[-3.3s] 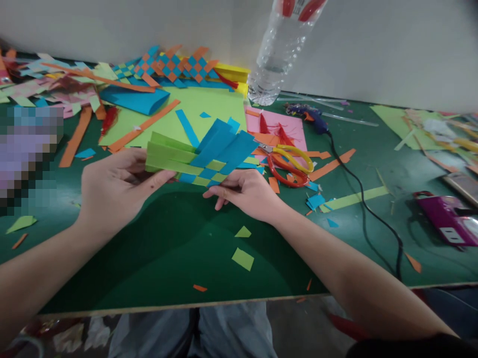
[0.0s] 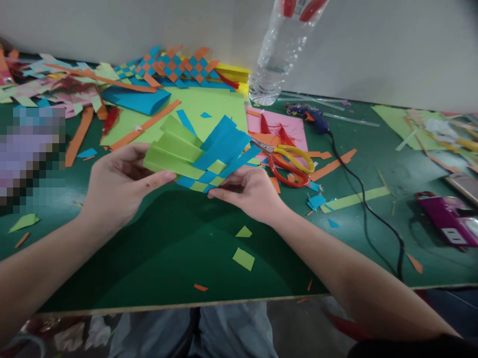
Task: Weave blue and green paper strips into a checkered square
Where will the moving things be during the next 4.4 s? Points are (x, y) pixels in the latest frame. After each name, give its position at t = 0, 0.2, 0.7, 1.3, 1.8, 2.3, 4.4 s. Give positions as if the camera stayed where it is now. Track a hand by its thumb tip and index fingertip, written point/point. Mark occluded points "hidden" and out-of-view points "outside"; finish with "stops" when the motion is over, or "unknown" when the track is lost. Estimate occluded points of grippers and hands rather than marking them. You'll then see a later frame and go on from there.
blue and green woven paper piece: (200, 159) (199, 158) (202, 167) (192, 177) (196, 182) (195, 180) (187, 197)
left hand: (179, 175)/(166, 152) (174, 174)/(165, 159) (167, 174)/(157, 163) (167, 168)/(160, 162) (173, 172)/(169, 172) (161, 162)/(168, 156) (190, 188)/(183, 195)
right hand: (203, 198)/(219, 194) (202, 197)/(216, 196) (204, 198)/(212, 198) (211, 189)/(213, 173) (212, 185)/(209, 189) (215, 182)/(209, 185) (208, 197)/(201, 198)

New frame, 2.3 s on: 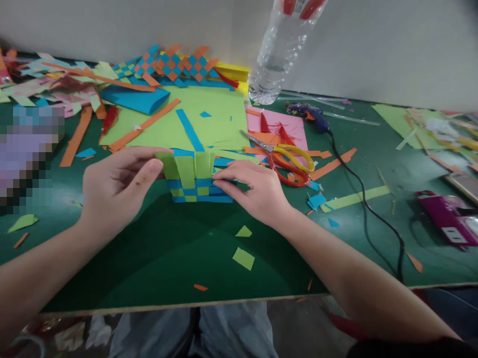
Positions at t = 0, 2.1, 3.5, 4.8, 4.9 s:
blue and green woven paper piece: (194, 180) (187, 197) (176, 173) (184, 189) (189, 195)
left hand: (160, 162)/(167, 156) (190, 188)/(183, 194) unknown
right hand: (215, 182)/(209, 185) (208, 197)/(201, 198) (206, 192)/(220, 197) (213, 182)/(209, 174) (207, 191)/(205, 185)

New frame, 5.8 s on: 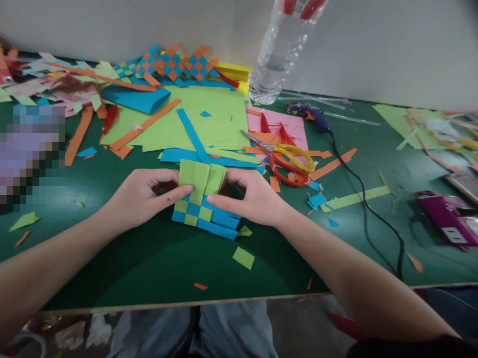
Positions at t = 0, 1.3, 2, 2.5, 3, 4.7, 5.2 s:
blue and green woven paper piece: (205, 200) (221, 183) (221, 182) (212, 201) (202, 198) (191, 195) (183, 182)
right hand: (203, 200)/(215, 199) (226, 163)/(226, 170) (224, 164)/(227, 171) (206, 195)/(216, 195) (200, 197)/(218, 196) (208, 194)/(211, 199) (209, 191)/(220, 199)

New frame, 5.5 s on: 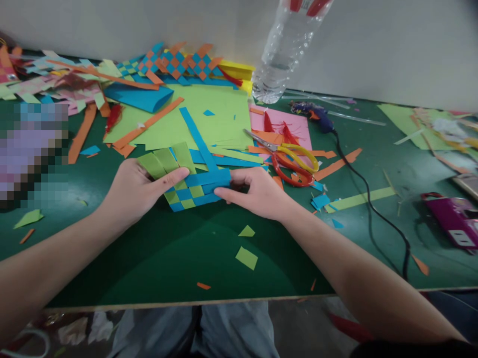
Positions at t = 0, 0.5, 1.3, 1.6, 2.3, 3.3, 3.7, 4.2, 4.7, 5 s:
blue and green woven paper piece: (187, 182) (191, 186) (190, 185) (190, 184) (190, 184) (189, 183) (189, 183) (188, 181) (194, 185) (209, 194)
left hand: (188, 172)/(188, 165) (191, 175)/(191, 173) (191, 173)/(184, 180) (189, 173)/(177, 185) (190, 173)/(176, 184) (188, 171)/(167, 188) (189, 171)/(166, 189) (186, 170)/(170, 185) (187, 170)/(184, 165) (183, 170)/(177, 143)
right hand: (214, 191)/(226, 200) (214, 190)/(237, 197) (210, 186)/(246, 193) (214, 188)/(243, 197) (213, 187)/(242, 198) (215, 189)/(236, 201) (215, 186)/(239, 199) (231, 175)/(222, 168) (219, 184)/(220, 180) (229, 169)/(235, 167)

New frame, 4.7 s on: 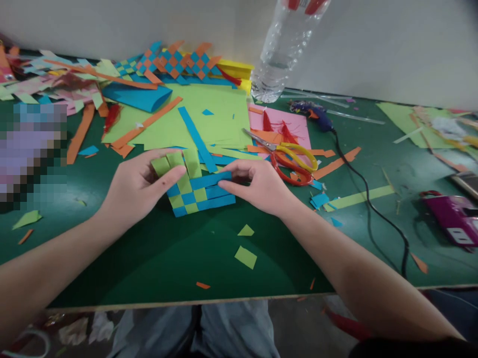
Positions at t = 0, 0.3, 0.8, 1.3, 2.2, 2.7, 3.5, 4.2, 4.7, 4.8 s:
blue and green woven paper piece: (193, 185) (208, 193) stops
left hand: (186, 169)/(183, 164) (181, 169)/(175, 143) (189, 223)/(200, 192) (190, 218)/(189, 221) (191, 214)/(187, 219) (192, 211)/(188, 214) (196, 207)/(192, 199) (199, 212)/(194, 204) (199, 214)/(186, 208) (199, 214)/(186, 208)
right hand: (218, 184)/(219, 179) (227, 169)/(233, 166) (210, 215)/(207, 203) (210, 217)/(210, 213) (208, 228)/(199, 220) (208, 229)/(200, 220) (206, 227)/(208, 218) (204, 224)/(214, 223) (203, 218)/(214, 221) (202, 218)/(213, 221)

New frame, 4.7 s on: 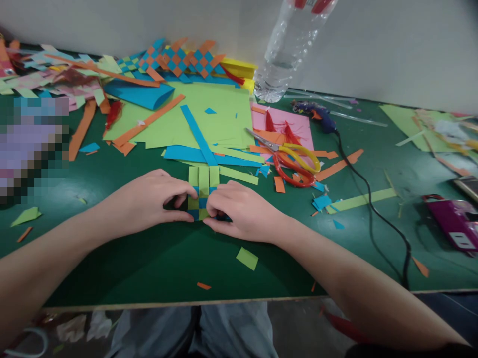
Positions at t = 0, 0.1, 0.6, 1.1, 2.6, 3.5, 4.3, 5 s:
left hand: (202, 214)/(187, 208) (202, 214)/(187, 208) (200, 215)/(186, 208) (196, 215)/(193, 191) (191, 211)/(185, 192) (191, 208)/(181, 193) (189, 204)/(181, 192) (187, 199)/(181, 194)
right hand: (205, 219)/(216, 221) (204, 219)/(215, 221) (202, 220)/(202, 221) (202, 219)/(204, 221) (204, 217)/(210, 190) (203, 219)/(216, 201) (204, 218)/(213, 199) (204, 218)/(212, 200)

